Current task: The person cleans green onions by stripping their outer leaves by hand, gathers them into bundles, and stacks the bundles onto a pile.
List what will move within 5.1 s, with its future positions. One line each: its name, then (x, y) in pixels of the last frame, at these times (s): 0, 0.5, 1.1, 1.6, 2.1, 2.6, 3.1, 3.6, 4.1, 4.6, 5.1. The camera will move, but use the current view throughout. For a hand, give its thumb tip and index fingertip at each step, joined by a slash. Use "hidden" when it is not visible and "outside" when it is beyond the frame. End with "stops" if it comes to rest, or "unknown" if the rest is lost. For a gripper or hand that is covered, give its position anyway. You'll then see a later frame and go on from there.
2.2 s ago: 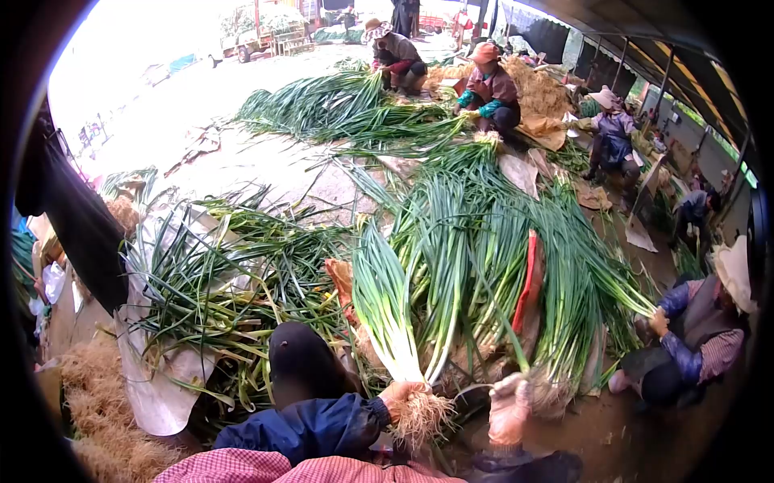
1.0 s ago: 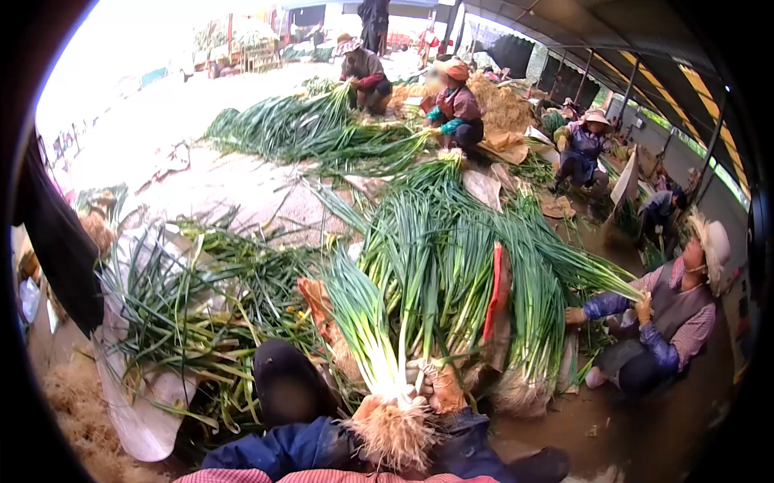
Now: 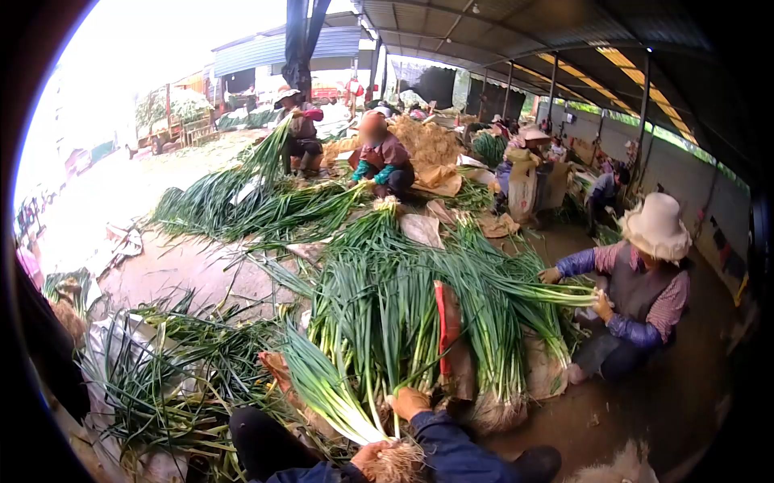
bunch of green onions: (342, 405) (313, 400) (313, 409) (313, 409) (330, 411) (322, 409) (327, 411) (325, 411) (327, 411) (325, 414) (313, 411)
left hand: (392, 442)/(400, 448) (371, 448)/(375, 459) (367, 455)/(372, 457) (365, 455)/(376, 455) (379, 453)/(385, 456) (363, 452)/(375, 452) (367, 455)/(380, 455) (363, 455)/(375, 450) (367, 455)/(380, 451) (368, 455)/(378, 453) (343, 451)/(357, 450)
right hand: (387, 399)/(397, 402) (382, 410)/(392, 409) (360, 410)/(362, 414) (371, 433)/(381, 435) (379, 431)/(386, 432) (381, 425)/(376, 432) (382, 427)/(384, 437) (436, 398)/(445, 391) (438, 369)/(443, 360) (402, 375)/(399, 364) (363, 407)/(361, 401)

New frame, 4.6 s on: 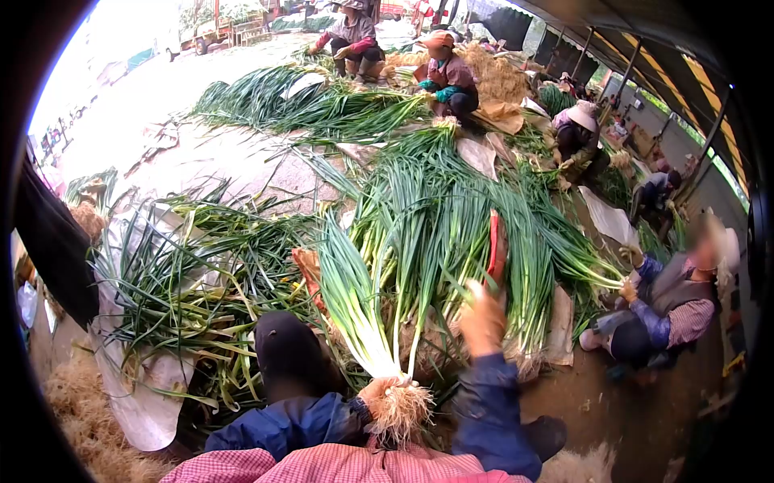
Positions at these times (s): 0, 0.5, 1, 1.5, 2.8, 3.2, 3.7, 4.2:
left hand: (401, 381)/(411, 380) (381, 372)/(395, 374) (403, 394)/(411, 387) (404, 393)/(412, 386) (400, 384)/(410, 383) (396, 381)/(406, 385) (397, 378)/(419, 379) (393, 379)/(409, 385)
right hand: (463, 298)/(461, 285) (411, 325)/(408, 318) (410, 355)/(404, 359) (418, 358)/(418, 358) (419, 363)/(414, 365) (397, 374)/(389, 372) (402, 396)/(390, 390) (403, 383)/(394, 380)

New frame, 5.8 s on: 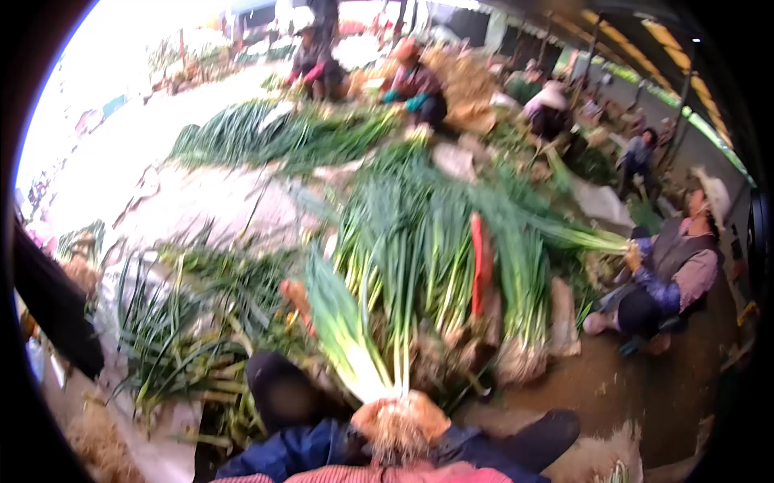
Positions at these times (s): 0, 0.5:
left hand: (388, 407)/(402, 402) (391, 394)/(411, 390)

